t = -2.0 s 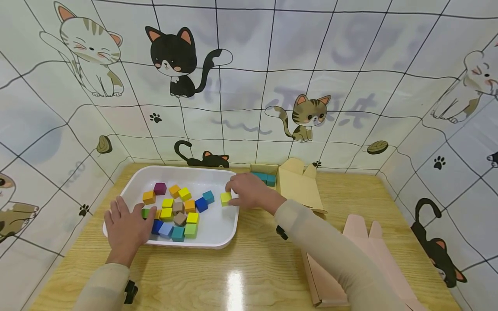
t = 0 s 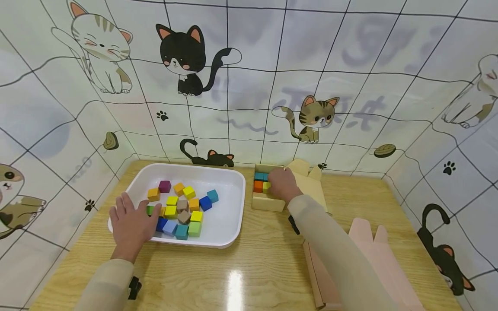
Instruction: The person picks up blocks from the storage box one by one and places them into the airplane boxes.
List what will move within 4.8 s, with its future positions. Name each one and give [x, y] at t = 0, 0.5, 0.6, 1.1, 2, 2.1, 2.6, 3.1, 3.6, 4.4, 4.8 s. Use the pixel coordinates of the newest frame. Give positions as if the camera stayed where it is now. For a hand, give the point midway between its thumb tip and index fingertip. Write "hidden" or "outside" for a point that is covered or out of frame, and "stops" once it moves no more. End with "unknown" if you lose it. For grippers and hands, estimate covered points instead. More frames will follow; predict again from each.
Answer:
bright yellow block: [197, 217] [197, 217] [197, 217] [197, 217] [199, 218] [204, 220] [206, 216] [222, 186] [253, 166] [276, 178] [278, 185]
right hand: [274, 191] [274, 189] [271, 186] [227, 202] [204, 219] [207, 218] [210, 216] [226, 188] [258, 168] [281, 178] [285, 187]

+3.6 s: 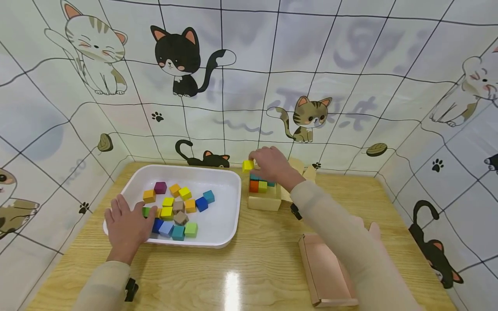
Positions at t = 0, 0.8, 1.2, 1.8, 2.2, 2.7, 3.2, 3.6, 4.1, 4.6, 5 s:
bright yellow block: [248, 166] [271, 178] [273, 184] stops
right hand: [254, 167] [276, 178] [280, 186] [278, 188] [278, 189] [279, 190] [265, 183] [229, 193] [219, 201] stops

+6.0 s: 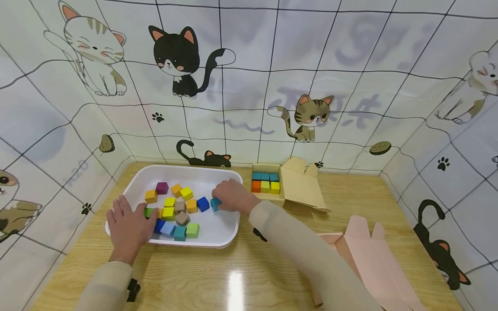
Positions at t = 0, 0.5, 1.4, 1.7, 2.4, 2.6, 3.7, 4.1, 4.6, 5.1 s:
teal block: [215, 204] [230, 185] [264, 185] [263, 189] [258, 190] stops
left hand: [152, 207] [152, 208] [150, 204] [147, 202] [135, 202] stops
right hand: [220, 205] [233, 187] [267, 188] [266, 192] [264, 195] [263, 195] [262, 192] [261, 185] [249, 171] [226, 194]

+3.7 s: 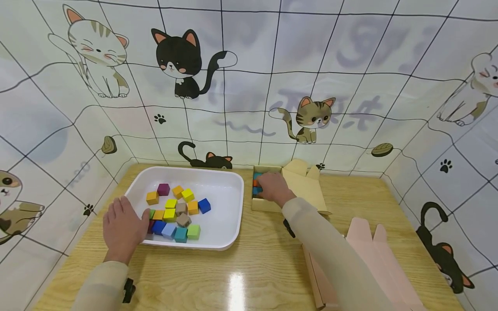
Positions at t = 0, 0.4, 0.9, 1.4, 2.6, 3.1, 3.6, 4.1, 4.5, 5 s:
dark blue block: [204, 206] [204, 206] [204, 206] [204, 206] [208, 211] [210, 207] [225, 192] [238, 181] [251, 172] [268, 189]
right hand: [263, 194] [262, 187] [250, 173] [227, 196] [212, 212] [214, 209] [229, 195] [244, 182] [256, 173] [275, 191]

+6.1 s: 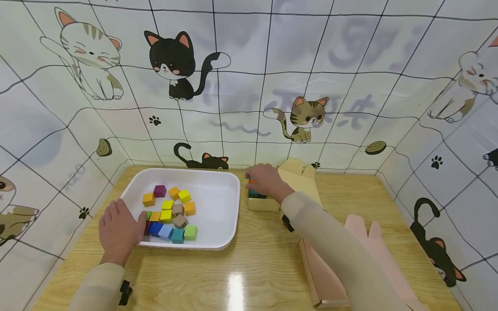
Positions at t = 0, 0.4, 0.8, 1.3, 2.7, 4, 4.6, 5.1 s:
light green block: [191, 232] [191, 232] [190, 231] [191, 232] [234, 185] [272, 191] stops
right hand: [249, 185] [213, 208] [196, 230] [194, 233] [239, 186] [276, 192] [280, 194] [274, 191]

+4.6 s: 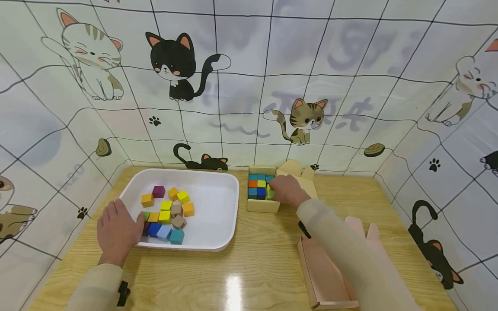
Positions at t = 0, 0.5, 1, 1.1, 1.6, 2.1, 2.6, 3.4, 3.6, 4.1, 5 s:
plain wooden block: [179, 222] [179, 222] [179, 222] [179, 222] [179, 222] [187, 228] [191, 224] [225, 183] [231, 179] [247, 178] [256, 192]
right hand: [279, 196] [273, 193] [207, 214] [198, 219] [185, 227] [190, 228] [195, 225] [229, 184] [236, 182] [251, 180] [261, 194]

